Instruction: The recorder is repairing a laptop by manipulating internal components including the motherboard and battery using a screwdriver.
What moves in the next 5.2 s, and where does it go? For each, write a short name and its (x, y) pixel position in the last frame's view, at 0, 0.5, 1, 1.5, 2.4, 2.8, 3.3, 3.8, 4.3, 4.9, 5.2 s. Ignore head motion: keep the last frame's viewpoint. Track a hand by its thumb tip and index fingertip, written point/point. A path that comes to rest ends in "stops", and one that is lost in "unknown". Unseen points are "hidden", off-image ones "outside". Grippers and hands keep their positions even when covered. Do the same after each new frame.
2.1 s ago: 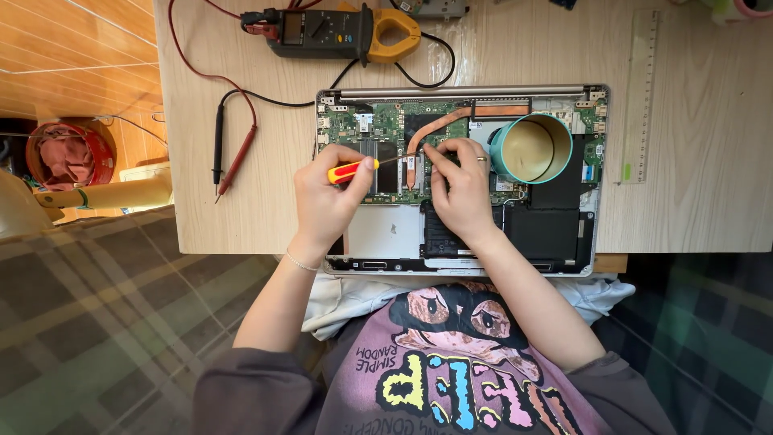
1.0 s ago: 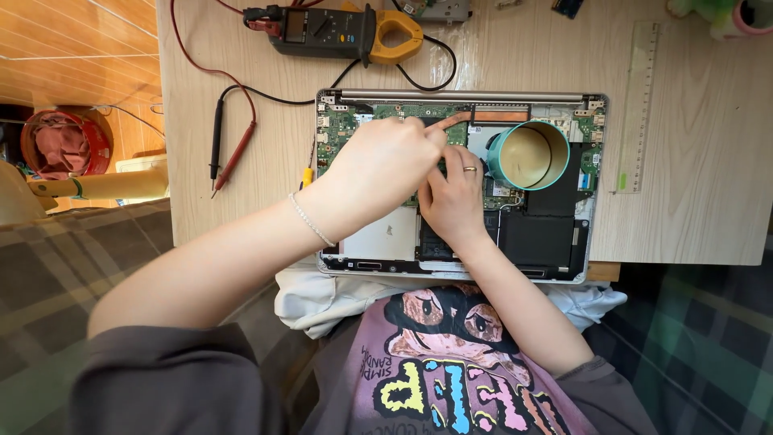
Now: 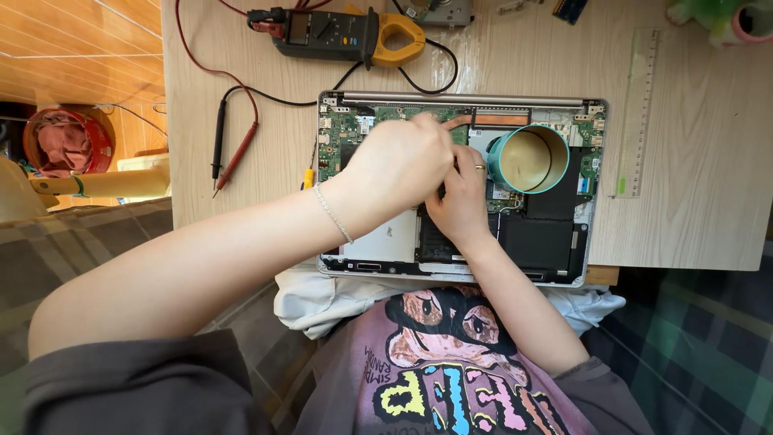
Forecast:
left hand: (430, 163)/(429, 152) (419, 166)/(420, 158) (431, 165)/(427, 160) (429, 168)/(428, 165) (430, 148)/(430, 141) (423, 177)/(416, 168) (423, 154)/(420, 145) (416, 186)/(411, 174) (413, 164)/(418, 150) (420, 181)/(416, 177) (400, 148)/(400, 138)

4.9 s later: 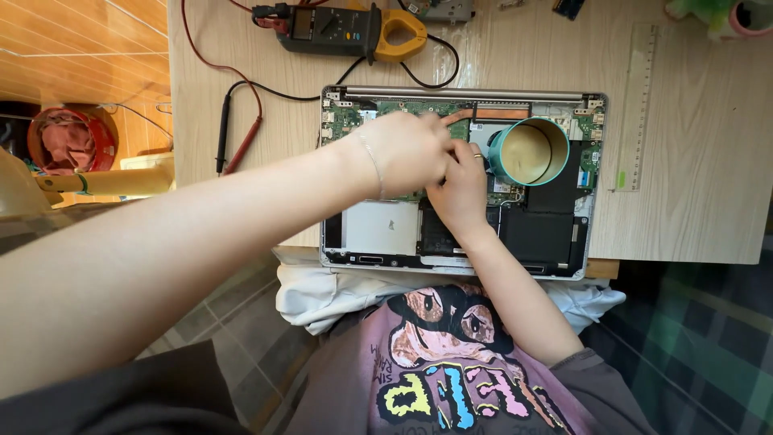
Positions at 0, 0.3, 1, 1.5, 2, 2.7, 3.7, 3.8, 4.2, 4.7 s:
yellow and red screwdriver: hidden hidden (344, 196) (426, 262) (434, 298) (449, 304) (430, 287) (428, 290) (439, 287) (401, 281)
round teal tin: (529, 151) (529, 151) (529, 151) (540, 206) (530, 237) (520, 245) (511, 236) (512, 237) (512, 240) (521, 209)
left hand: (422, 180)/(418, 176) (403, 148)/(402, 138) (351, 205)/(337, 192) (416, 273)/(414, 247) (443, 311)/(432, 285) (460, 313)/(449, 297) (438, 301)/(426, 281) (435, 299)/(425, 280) (447, 294)/(437, 278) (400, 286)/(388, 271)
right hand: (429, 169)/(434, 156) (429, 166)/(430, 154) (509, 193)/(604, 115) (500, 228)/(601, 173) (493, 250)/(575, 226) (487, 255)/(562, 238) (478, 255)/(548, 220) (482, 252)/(551, 222) (481, 253)/(551, 227) (489, 229)/(562, 186)

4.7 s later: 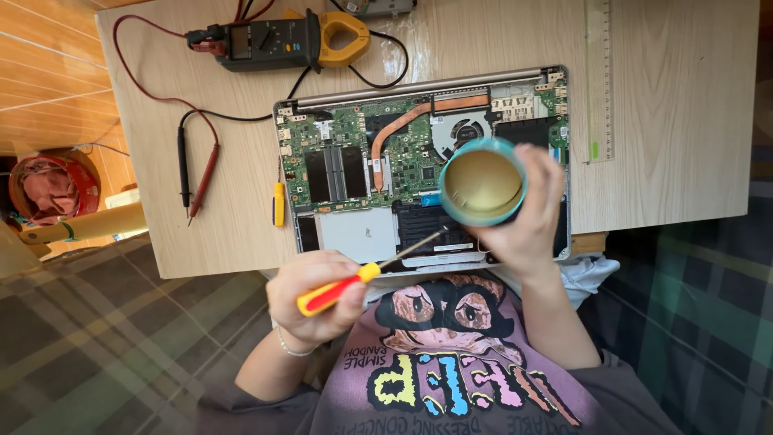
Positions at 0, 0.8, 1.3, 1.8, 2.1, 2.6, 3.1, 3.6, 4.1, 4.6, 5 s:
yellow and red screwdriver: (362, 275) (301, 222) (303, 215) (303, 213) (302, 213) (276, 222) (283, 224) (308, 226) (320, 225) stops
round teal tin: (483, 184) (503, 139) stops
left hand: (363, 281)/(348, 268) (286, 217)/(290, 220) (288, 209)/(294, 214) (288, 205)/(294, 211) (287, 206)/(292, 212) (259, 219)/(263, 222) (272, 223)/(271, 223) (312, 223)/(304, 219) (330, 221)/(320, 218) stops
right hand: (458, 208)/(519, 154) (398, 206)/(373, 187) (394, 202)/(368, 187) (374, 202)/(370, 188) (367, 196)/(369, 186) stops

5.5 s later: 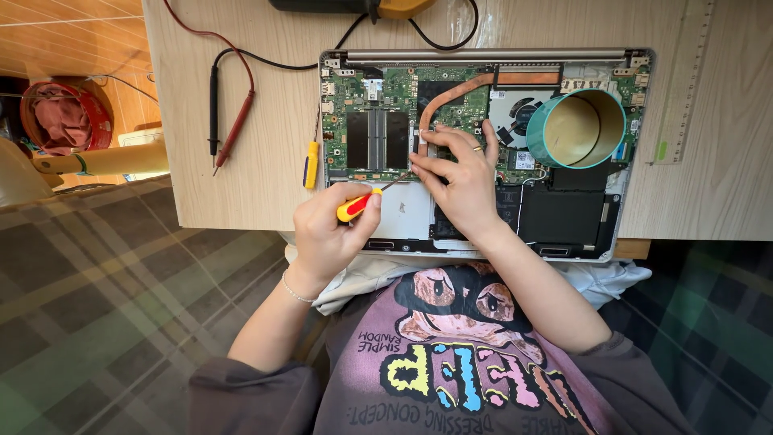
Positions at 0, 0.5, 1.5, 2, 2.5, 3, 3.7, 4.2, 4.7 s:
yellow and red screwdriver: (365, 199) (376, 182) hidden hidden hidden hidden hidden hidden hidden
left hand: (376, 197)/(366, 191) (395, 186)/(377, 179) (402, 193)/(397, 181) (409, 199)/(410, 183) (410, 192)/(407, 178) (408, 205)/(410, 189) (412, 192)/(400, 189) (415, 209)/(411, 197) (400, 179)/(397, 176)

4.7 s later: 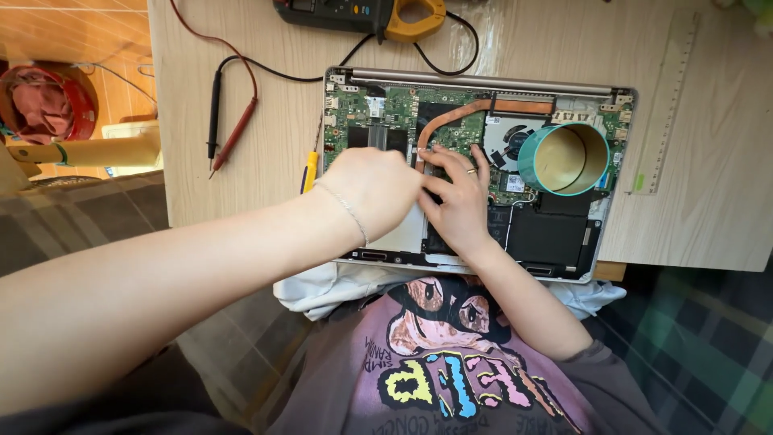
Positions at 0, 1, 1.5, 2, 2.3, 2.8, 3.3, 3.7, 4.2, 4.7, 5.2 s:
yellow and red screwdriver: hidden (325, 213) (420, 302) (452, 318) (451, 313) (417, 298) (354, 236) (364, 238) (368, 236) (369, 235) (323, 223)
round teal tin: (564, 158) (564, 158) (556, 232) (541, 262) (533, 265) (535, 219) (559, 168) stops
left hand: (398, 197)/(394, 194) (339, 228)/(329, 202) (419, 308)/(414, 280) (460, 322)/(455, 309) (461, 317)/(454, 304) (415, 305)/(408, 288) (349, 238)/(345, 230) (364, 238)/(357, 231) (368, 237)/(361, 232) (368, 237)/(362, 231) (316, 227)/(313, 222)
right hand: (414, 190)/(417, 182) (517, 214)/(634, 185) (497, 244)/(665, 264) (480, 267)/(631, 328) (472, 272)/(610, 330) (489, 240)/(616, 221) (485, 210)/(518, 190) (453, 215)/(432, 195) (454, 215)/(432, 197) (447, 218)/(424, 199) (441, 216)/(426, 194)

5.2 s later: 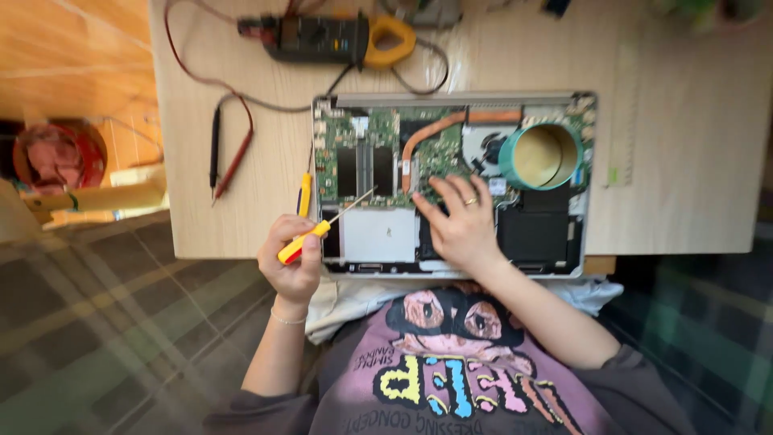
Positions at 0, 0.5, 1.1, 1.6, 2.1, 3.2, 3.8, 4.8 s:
yellow and red screwdriver: (319, 230) (332, 221) (371, 228) (363, 225) (352, 227) (379, 238) (376, 235) (364, 225)
left hand: (313, 234)/(310, 229) (325, 223)/(320, 215) (377, 234)/(373, 221) (368, 230)/(362, 220) (356, 230)/(351, 224) (384, 241)/(377, 233) (379, 238)/(374, 231) (363, 224)/(362, 221)
right hand: (433, 217)/(416, 197) (432, 210)/(416, 200) (440, 202)/(420, 193) (433, 206)/(419, 195) (423, 206)/(425, 200) (447, 197)/(420, 192) stops

